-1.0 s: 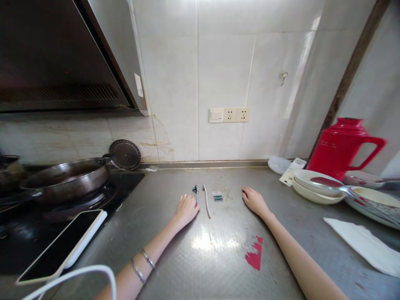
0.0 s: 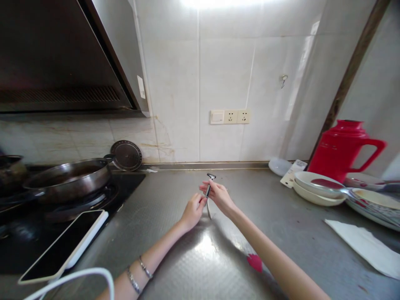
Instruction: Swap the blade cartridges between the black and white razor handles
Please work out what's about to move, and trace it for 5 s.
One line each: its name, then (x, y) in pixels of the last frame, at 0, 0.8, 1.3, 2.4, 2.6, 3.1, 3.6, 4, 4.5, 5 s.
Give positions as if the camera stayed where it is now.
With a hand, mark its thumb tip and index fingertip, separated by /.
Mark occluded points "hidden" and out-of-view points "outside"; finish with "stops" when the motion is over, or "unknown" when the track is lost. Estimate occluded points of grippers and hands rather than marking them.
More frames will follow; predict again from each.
black and silver razor handle: (208, 190) (208, 194) (204, 205) (204, 199) (205, 196) (209, 196) (207, 194) (207, 194) (215, 193) (210, 191)
dark green blade cartridge: (211, 176) (207, 182) (200, 193) (204, 190) (204, 187) (208, 185) (199, 187) (196, 195) stops
left hand: (206, 198)/(206, 205) (186, 188)/(191, 196) (192, 183)/(204, 186) (201, 185)/(205, 189) (201, 186)/(204, 188) (204, 184)/(206, 186) (197, 187)/(197, 189) (194, 191)/(195, 193) (204, 189)/(204, 192) (217, 207)/(217, 196)
right hand: (210, 180)/(203, 183) (207, 181)/(204, 187) (201, 193)/(202, 203) (202, 190)/(204, 203) (203, 192)/(204, 203) (210, 189)/(209, 200) (207, 192)/(206, 202) (207, 192)/(205, 202) (215, 185)/(209, 185) (209, 190)/(208, 187)

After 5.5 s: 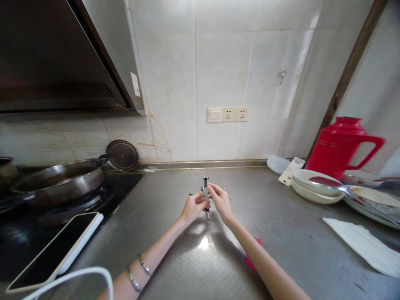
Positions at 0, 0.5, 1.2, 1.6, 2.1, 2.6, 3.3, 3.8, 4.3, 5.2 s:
black and silver razor handle: (206, 193) (200, 190) (201, 190) (201, 190) (201, 195) (200, 197) (202, 199) (202, 202) (202, 200) (203, 204)
white toothbrush: (207, 213) (204, 199) (205, 199) (209, 197) (217, 178) (211, 189) (210, 191) (213, 195) (217, 186) (215, 187)
left hand: (212, 201)/(209, 199) (205, 196)/(204, 198) (206, 196)/(205, 198) (206, 197)/(205, 197) (206, 203)/(202, 201) (201, 203)/(203, 197) (204, 205)/(207, 200) (204, 207)/(207, 202) stops
right hand: (209, 187)/(205, 186) (204, 202)/(205, 200) (207, 205)/(208, 208) (212, 200)/(211, 203) (231, 184)/(224, 179) (228, 190)/(218, 185) (228, 191)/(218, 186) (225, 193)/(219, 189) (230, 189)/(224, 184) (228, 193)/(222, 188)

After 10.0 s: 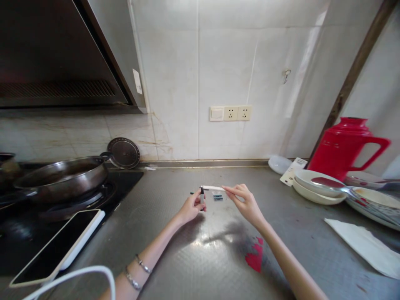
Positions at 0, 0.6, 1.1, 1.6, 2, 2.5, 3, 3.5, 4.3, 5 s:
black and silver razor handle: (202, 198) (204, 202) (204, 200) (201, 198) (201, 200) (198, 192) (196, 193) (199, 193) (203, 193) (204, 192)
white toothbrush: (219, 188) (220, 191) (220, 188) (226, 183) (227, 183) (228, 181) (218, 188) (214, 193) (218, 195) (218, 202)
left hand: (206, 205)/(207, 198) (206, 207)/(207, 202) (206, 207)/(208, 201) (207, 207)/(205, 198) (206, 209)/(205, 201) (206, 200)/(201, 195) (206, 197)/(200, 196) stops
right hand: (228, 192)/(222, 187) (228, 194)/(221, 188) (228, 193)/(222, 187) (232, 190)/(227, 181) (231, 190)/(225, 182) (232, 189)/(228, 183) (220, 197)/(218, 197) (217, 198)/(214, 206) (219, 202)/(216, 214) (219, 206)/(216, 217)

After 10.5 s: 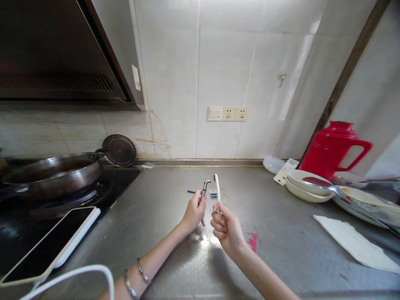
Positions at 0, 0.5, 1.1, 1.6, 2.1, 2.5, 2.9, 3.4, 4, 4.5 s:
black and silver razor handle: (204, 192) (203, 192) (203, 191) (200, 192) (199, 188) (197, 186) (201, 189) (199, 187) (201, 189) (201, 189)
white toothbrush: (219, 197) (211, 199) (214, 198) (222, 197) (217, 195) (208, 198) (211, 194) (209, 195) (212, 188) (210, 193)
left hand: (208, 197)/(208, 199) (207, 196)/(207, 199) (207, 195)/(207, 197) (203, 191)/(206, 196) (200, 190)/(204, 194) (198, 189)/(201, 195) (201, 191)/(204, 198) stops
right hand: (218, 203)/(216, 213) (212, 208)/(210, 219) (214, 206)/(211, 215) (223, 207)/(219, 218) (218, 207)/(216, 191) (213, 211)/(210, 195) (214, 213)/(212, 195) (212, 216)/(210, 196) (216, 209)/(212, 191) (215, 213)/(211, 194)

